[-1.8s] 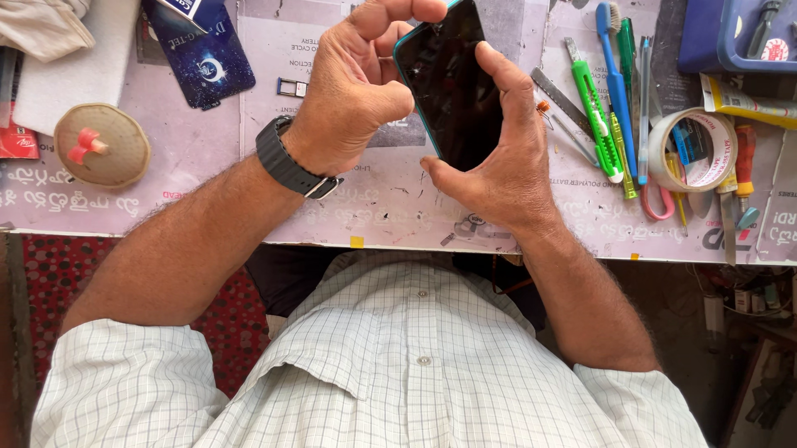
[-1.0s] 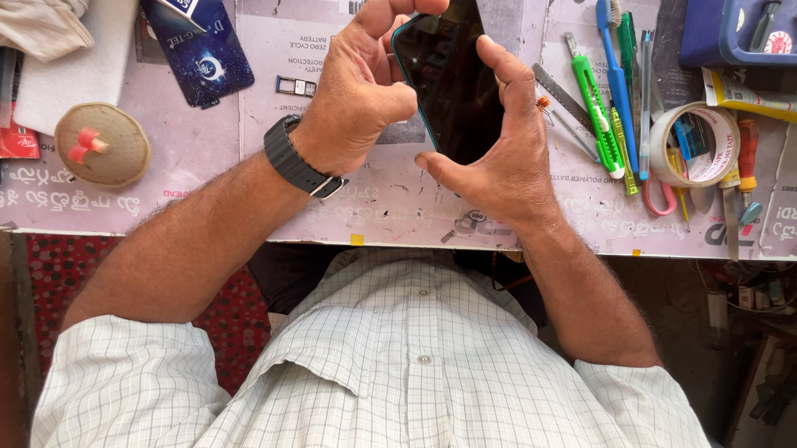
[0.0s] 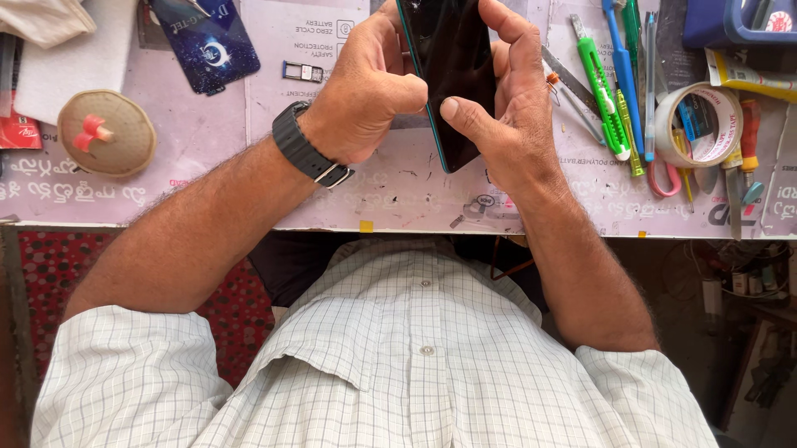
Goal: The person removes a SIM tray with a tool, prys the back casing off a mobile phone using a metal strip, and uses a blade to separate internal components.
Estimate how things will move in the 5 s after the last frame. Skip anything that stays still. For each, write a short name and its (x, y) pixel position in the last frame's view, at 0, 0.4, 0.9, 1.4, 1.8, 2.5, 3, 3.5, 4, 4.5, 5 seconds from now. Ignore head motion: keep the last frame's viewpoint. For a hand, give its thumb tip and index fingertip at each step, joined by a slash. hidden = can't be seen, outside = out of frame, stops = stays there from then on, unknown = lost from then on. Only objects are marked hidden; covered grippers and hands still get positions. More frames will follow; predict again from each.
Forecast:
teal smartphone: (451, 60) (456, 59) (470, 59) (477, 58) (481, 60) (458, 69) (463, 86) (464, 92) (460, 92) stops
left hand: (421, 94)/(445, 24) (433, 101)/(456, 27) (437, 128)/(472, 30) (439, 135)/(473, 36) (445, 141)/(478, 32) (385, 78)/outside (383, 98)/outside (385, 106)/(453, 4) (406, 97)/outside (398, 93)/outside (383, 100)/(447, 15)
right hand: (444, 106)/(486, 13) (446, 100)/(491, 11) (452, 87)/outside (462, 84)/(515, 3) (465, 84)/(510, 7) (449, 147)/(494, 24) (469, 164)/(487, 45) (473, 165)/(489, 47) (471, 174)/(479, 54) stops

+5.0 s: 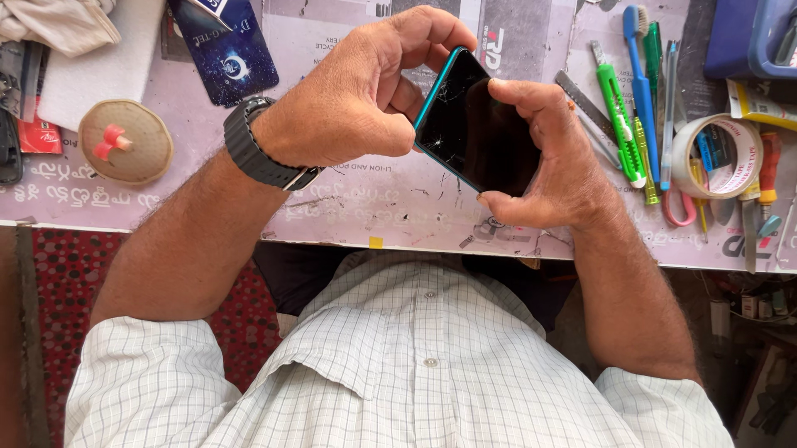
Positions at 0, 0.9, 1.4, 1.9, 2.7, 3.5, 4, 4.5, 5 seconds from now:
teal smartphone: (478, 129) (481, 131) (475, 140) (476, 115) (475, 113) (497, 117) (493, 114) (496, 122) (486, 112)
left hand: (406, 132)/(470, 55) (405, 127)/(469, 65) (418, 125)/(463, 70) (425, 121)/(476, 10) (417, 108)/(464, 23) (411, 64)/(394, 48) (428, 78)/(417, 48) (438, 138)/(441, 106) (424, 115)/(465, 37)
right hand: (488, 196)/(498, 89) (491, 191)/(507, 94) (490, 200)/(505, 102) (481, 192)/(501, 79) (467, 183)/(499, 76) (494, 186)/(512, 66) (486, 187)/(512, 69) (478, 170)/(532, 84) (479, 181)/(520, 80)

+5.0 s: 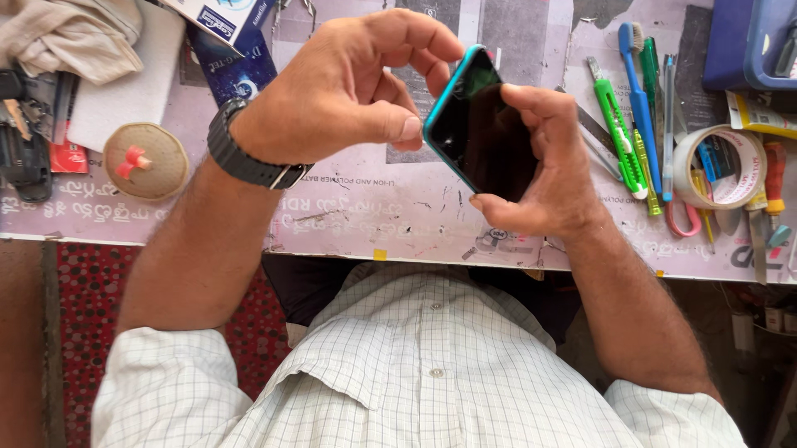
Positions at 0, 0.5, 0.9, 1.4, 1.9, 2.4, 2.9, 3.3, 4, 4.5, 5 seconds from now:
left hand: (418, 136)/(456, 61) (412, 146)/(478, 60) (414, 148)/(484, 65) (406, 147)/(480, 63) (402, 141)/(482, 61) (436, 111)/(482, 42) (443, 116)/(480, 48) (444, 119)/(479, 47) (430, 124)/(481, 47) (418, 129)/(486, 52) (415, 132)/(484, 59)

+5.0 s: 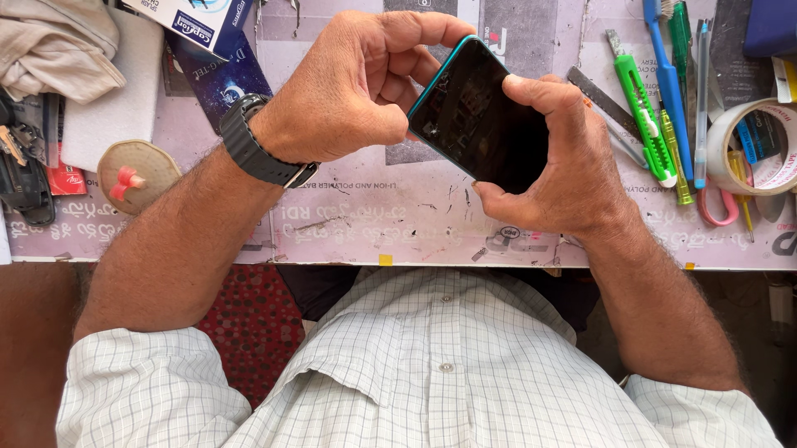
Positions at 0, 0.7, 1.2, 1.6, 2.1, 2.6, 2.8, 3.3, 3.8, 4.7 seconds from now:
teal smartphone: (478, 119) (477, 125) (469, 138) (477, 108) (472, 114) (475, 112) (460, 92) (477, 85) (457, 95) (451, 117)
thin dark metal strip: (609, 108) (609, 108) (609, 108) (609, 108) (609, 108) (609, 108) (609, 108) (609, 108) (583, 90) (593, 115)
left hand: (403, 120)/(469, 39) (398, 124)/(471, 46) (414, 122)/(482, 50) (460, 146)/outside (459, 141)/(477, 4) (462, 127)/outside (466, 116)/(473, 28) (482, 92)/(483, 42) (463, 98)/(476, 38) (437, 66)/(457, 63)
right hand: (482, 182)/(515, 87) (481, 183)/(512, 90) (483, 188)/(511, 98) (479, 189)/(499, 75) (477, 185)/(491, 74) (480, 175)/(491, 69) (469, 153)/(482, 52) (525, 113)/(533, 102) (586, 96)/(589, 81) (597, 118)/(595, 92)

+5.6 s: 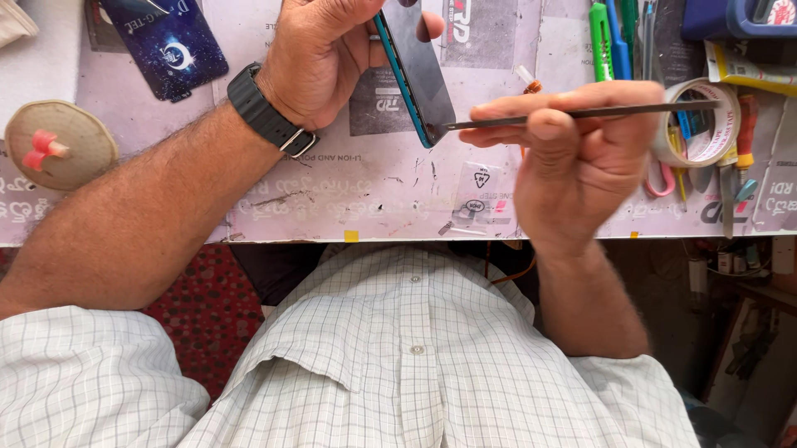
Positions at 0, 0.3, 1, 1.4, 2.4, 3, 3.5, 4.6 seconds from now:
teal smartphone: (408, 52) (414, 52) (420, 53) (424, 60) (401, 29) (340, 93) (338, 93) (452, 83)
thin dark metal strip: (585, 113) (559, 113) (561, 108) (558, 104) (502, 67) stops
wide blade with blue and black sleeve: (689, 121) (689, 121) (689, 121) (689, 121) (689, 121) (689, 121) (689, 121) (756, 124)
left hand: outside outside/(406, 1) (385, 4)/(414, 5) outside/(408, 0) outside (387, 50)/(402, 52) (392, 52)/(405, 51) (456, 49)/(460, 36)
right hand: (559, 123)/(566, 92) (534, 116)/(553, 98) (536, 104)/(560, 96) (546, 90)/(578, 67) (778, 91)/(790, 85) outside (729, 153)/(750, 137) (665, 136)/(701, 116)

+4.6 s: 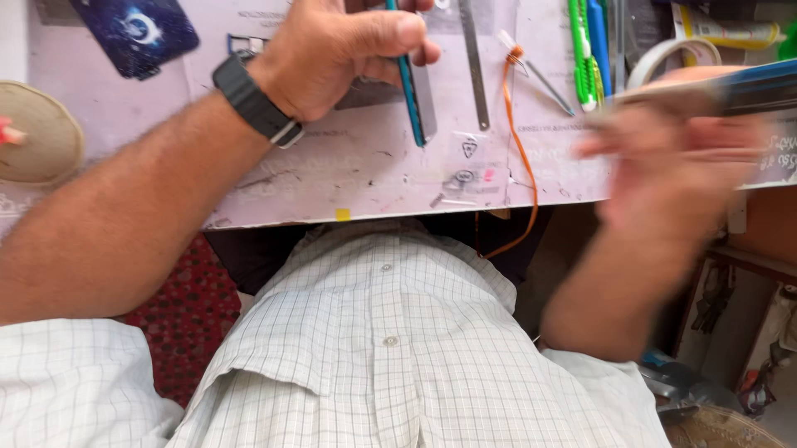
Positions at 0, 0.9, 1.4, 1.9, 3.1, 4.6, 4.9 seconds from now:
teal smartphone: (410, 62) (371, 11) (374, 36) (356, 43) (368, 42) (401, 50) (401, 51)
wide blade with blue and black sleeve: (729, 92) (649, 19) outside stops
yellow-handled knife: (707, 106) (707, 106) (718, 106) (728, 105) (579, 85) (559, 96) (580, 61)
left hand: (409, 24)/(415, 8) (373, 29)/outside (372, 39)/outside (356, 37)/outside (382, 40)/outside (405, 48)/(393, 28) (409, 40)/(392, 35)
right hand: (635, 109)/(671, 87) (611, 28)/(615, 19) (713, 94)/(717, 87) (738, 152)/(762, 133) (457, 90)/(483, 64) (460, 101)/(465, 83) (463, 96)/(472, 80)

